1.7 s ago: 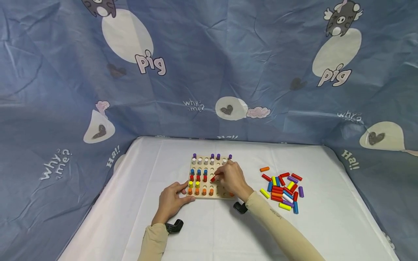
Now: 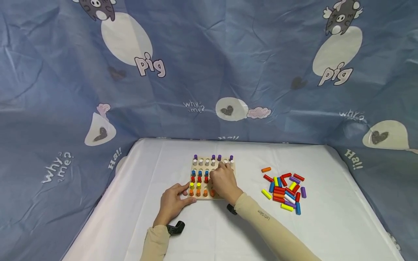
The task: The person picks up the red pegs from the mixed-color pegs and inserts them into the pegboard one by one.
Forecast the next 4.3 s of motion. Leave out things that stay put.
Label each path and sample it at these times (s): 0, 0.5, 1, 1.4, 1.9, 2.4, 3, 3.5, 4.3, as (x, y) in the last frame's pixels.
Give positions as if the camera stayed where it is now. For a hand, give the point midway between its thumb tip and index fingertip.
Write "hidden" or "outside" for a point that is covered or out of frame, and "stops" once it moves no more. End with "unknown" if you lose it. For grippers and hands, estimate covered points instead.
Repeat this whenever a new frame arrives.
right hand: (209, 179) (207, 180) (206, 179) (207, 176) (248, 165) (260, 176) (258, 176) (258, 177) (257, 172)

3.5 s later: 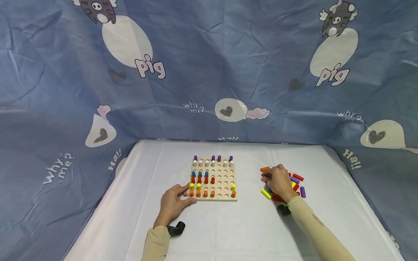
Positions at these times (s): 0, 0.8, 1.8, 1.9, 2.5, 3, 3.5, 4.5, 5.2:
red peg: (266, 175) (263, 173) (253, 171) (252, 171) (245, 172) (234, 176) (228, 177) (222, 181) hidden
right hand: (258, 177) (256, 172) (245, 169) (245, 169) (242, 169) (232, 173) (226, 175) (219, 176) (219, 180)

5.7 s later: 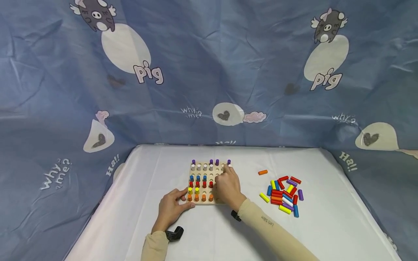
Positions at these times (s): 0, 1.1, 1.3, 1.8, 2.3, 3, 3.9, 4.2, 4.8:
red peg: (283, 178) (283, 178) (283, 178) (283, 178) (284, 178) (284, 169) (252, 171) (250, 173) (245, 178)
right hand: (215, 184) (216, 178) (229, 171) (276, 172) (279, 178) (277, 171) (247, 170) (245, 171) (240, 177)

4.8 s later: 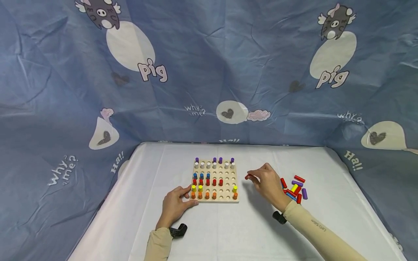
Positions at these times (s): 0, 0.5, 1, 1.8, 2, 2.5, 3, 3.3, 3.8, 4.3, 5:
red peg: (249, 177) (243, 176) (241, 176) (235, 178) (231, 180) (229, 182) (228, 183) hidden hidden hidden (228, 182)
right hand: (244, 175) (240, 175) (240, 176) (233, 176) (230, 177) (226, 179) (225, 180) (224, 181) (223, 182) (221, 181) (260, 172)

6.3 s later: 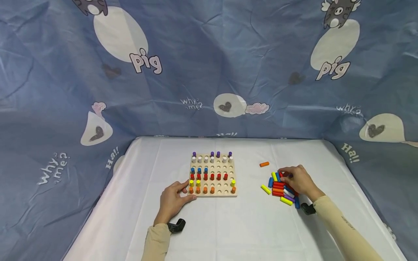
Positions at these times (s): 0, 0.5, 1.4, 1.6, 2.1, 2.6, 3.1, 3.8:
red peg: (281, 175) (285, 174) (271, 169) (264, 167) (252, 166) (241, 174) (235, 175) (234, 177)
right hand: (275, 175) (278, 175) (270, 168) (264, 168) (252, 168) (240, 171) (233, 173) (232, 173)

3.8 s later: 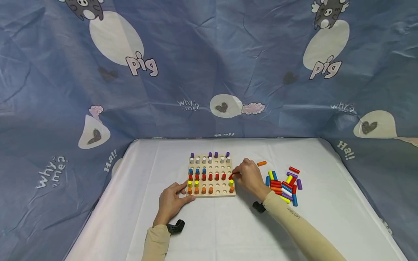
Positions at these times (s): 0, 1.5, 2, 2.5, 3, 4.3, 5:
red peg: (287, 184) (287, 184) (285, 183) (283, 183) (281, 182) (258, 163) (224, 161)
right hand: (230, 173) (231, 172) (272, 175) (274, 182) (274, 183) (255, 159) (220, 158)

